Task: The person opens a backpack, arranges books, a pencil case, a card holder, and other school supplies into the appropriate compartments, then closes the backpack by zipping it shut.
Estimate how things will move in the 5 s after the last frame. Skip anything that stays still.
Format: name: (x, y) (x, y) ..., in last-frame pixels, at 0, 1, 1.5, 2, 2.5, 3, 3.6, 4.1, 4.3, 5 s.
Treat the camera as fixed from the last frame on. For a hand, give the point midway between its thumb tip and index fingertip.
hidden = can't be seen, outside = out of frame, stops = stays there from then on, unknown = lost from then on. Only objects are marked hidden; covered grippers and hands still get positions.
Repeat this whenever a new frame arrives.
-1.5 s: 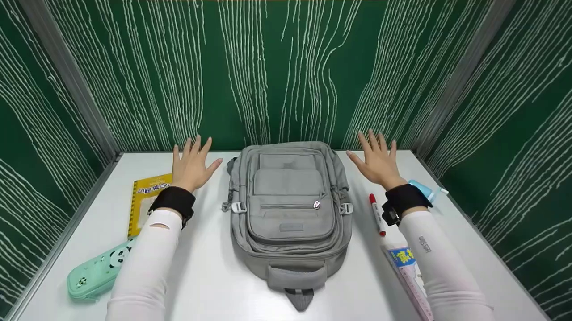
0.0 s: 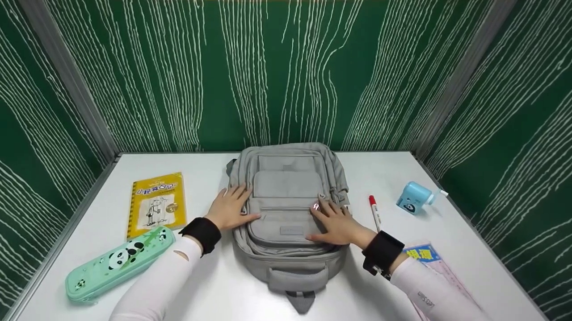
gray backpack: (289, 212) (284, 211) (285, 210) (285, 209) (278, 199) stops
left hand: (266, 200) (270, 223) (255, 205) (252, 206) (250, 222) (253, 228) (255, 227) (252, 227) stops
right hand: (322, 219) (327, 206) (305, 239) (306, 251) (323, 237) (317, 240) (277, 250) (276, 249) (275, 248) (281, 247)

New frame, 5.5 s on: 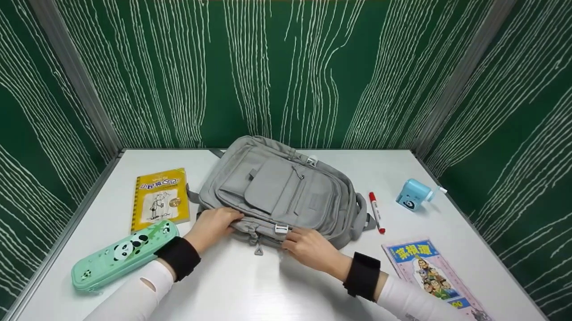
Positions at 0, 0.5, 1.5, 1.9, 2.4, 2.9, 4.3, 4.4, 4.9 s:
gray backpack: (279, 193) (278, 193) (278, 193) (278, 194) (278, 194) (278, 193) (271, 204) stops
left hand: (249, 221) (249, 221) (248, 222) (257, 224) (308, 238) (329, 238) (272, 259) (266, 258) (241, 249)
right hand: (297, 245) (316, 249) (369, 232) (374, 226) (372, 227) (371, 228) (371, 230) (371, 230) (363, 236)

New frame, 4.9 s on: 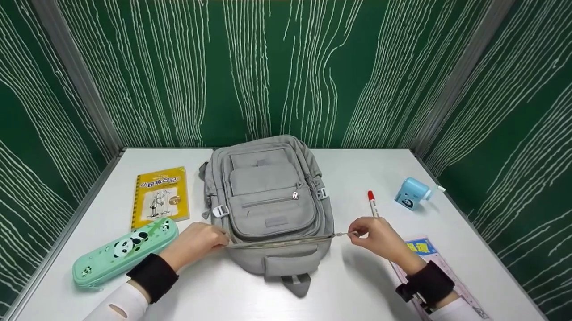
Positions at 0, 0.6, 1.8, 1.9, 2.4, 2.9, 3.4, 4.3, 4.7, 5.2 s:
gray backpack: (268, 202) (269, 203) (267, 211) (267, 213) (266, 215) (267, 215) (268, 214) (267, 216) (267, 216) (272, 215)
left hand: (239, 246) (255, 252) (301, 259) (296, 262) (284, 270) (283, 272) (282, 274) (260, 267) (246, 261) (258, 261)
right hand: (361, 234) (356, 234) (356, 234) (357, 234) (358, 226) (357, 211) (354, 201) (338, 206) (300, 254) (316, 266)

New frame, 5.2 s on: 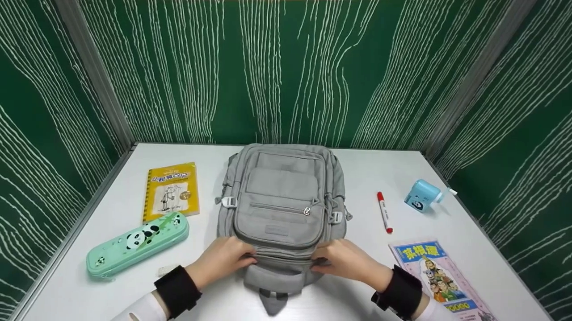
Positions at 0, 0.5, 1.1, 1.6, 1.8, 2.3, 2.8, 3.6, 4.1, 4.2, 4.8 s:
gray backpack: (282, 213) (294, 212) stops
left hand: (267, 258) (288, 259) (289, 260) (288, 260) (288, 260) (287, 256) (285, 256) (287, 242) (280, 232) (275, 229) (210, 185)
right hand: (325, 266) (345, 261) (330, 256) (320, 261) (320, 261) (319, 255) (317, 252) (320, 244) (320, 232) (320, 229) (320, 223)

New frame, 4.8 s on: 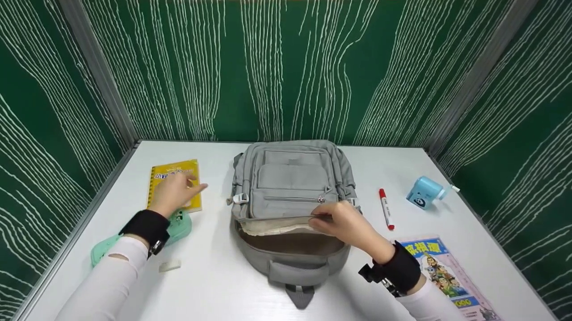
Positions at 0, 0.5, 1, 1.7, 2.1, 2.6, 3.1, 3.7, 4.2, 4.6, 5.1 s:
yellow book: (175, 187) (175, 187) (174, 185) (174, 185) (176, 184) (183, 174) (182, 172) (184, 189) (183, 237) (185, 262) (226, 272)
left hand: (213, 182) (181, 193) (184, 203) (183, 201) (178, 194) (179, 168) (178, 164) (173, 185) (167, 231) (167, 256) (211, 265)
right hand: (321, 220) (322, 221) (322, 222) (322, 223) (322, 222) (323, 221) (322, 220) (322, 211) stops

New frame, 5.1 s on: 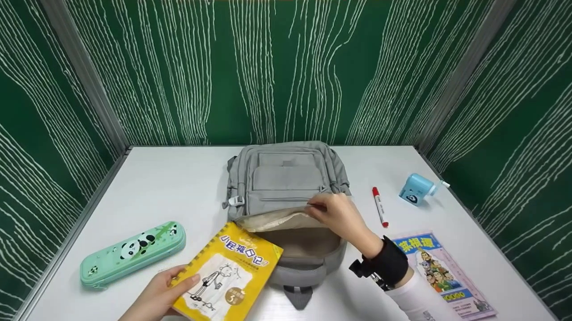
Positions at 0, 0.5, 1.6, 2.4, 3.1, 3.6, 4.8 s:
yellow book: (225, 276) (249, 278) (284, 233) (285, 233) (288, 227) hidden (289, 231)
left hand: (209, 269) (234, 268) (276, 219) (278, 220) (284, 208) unknown

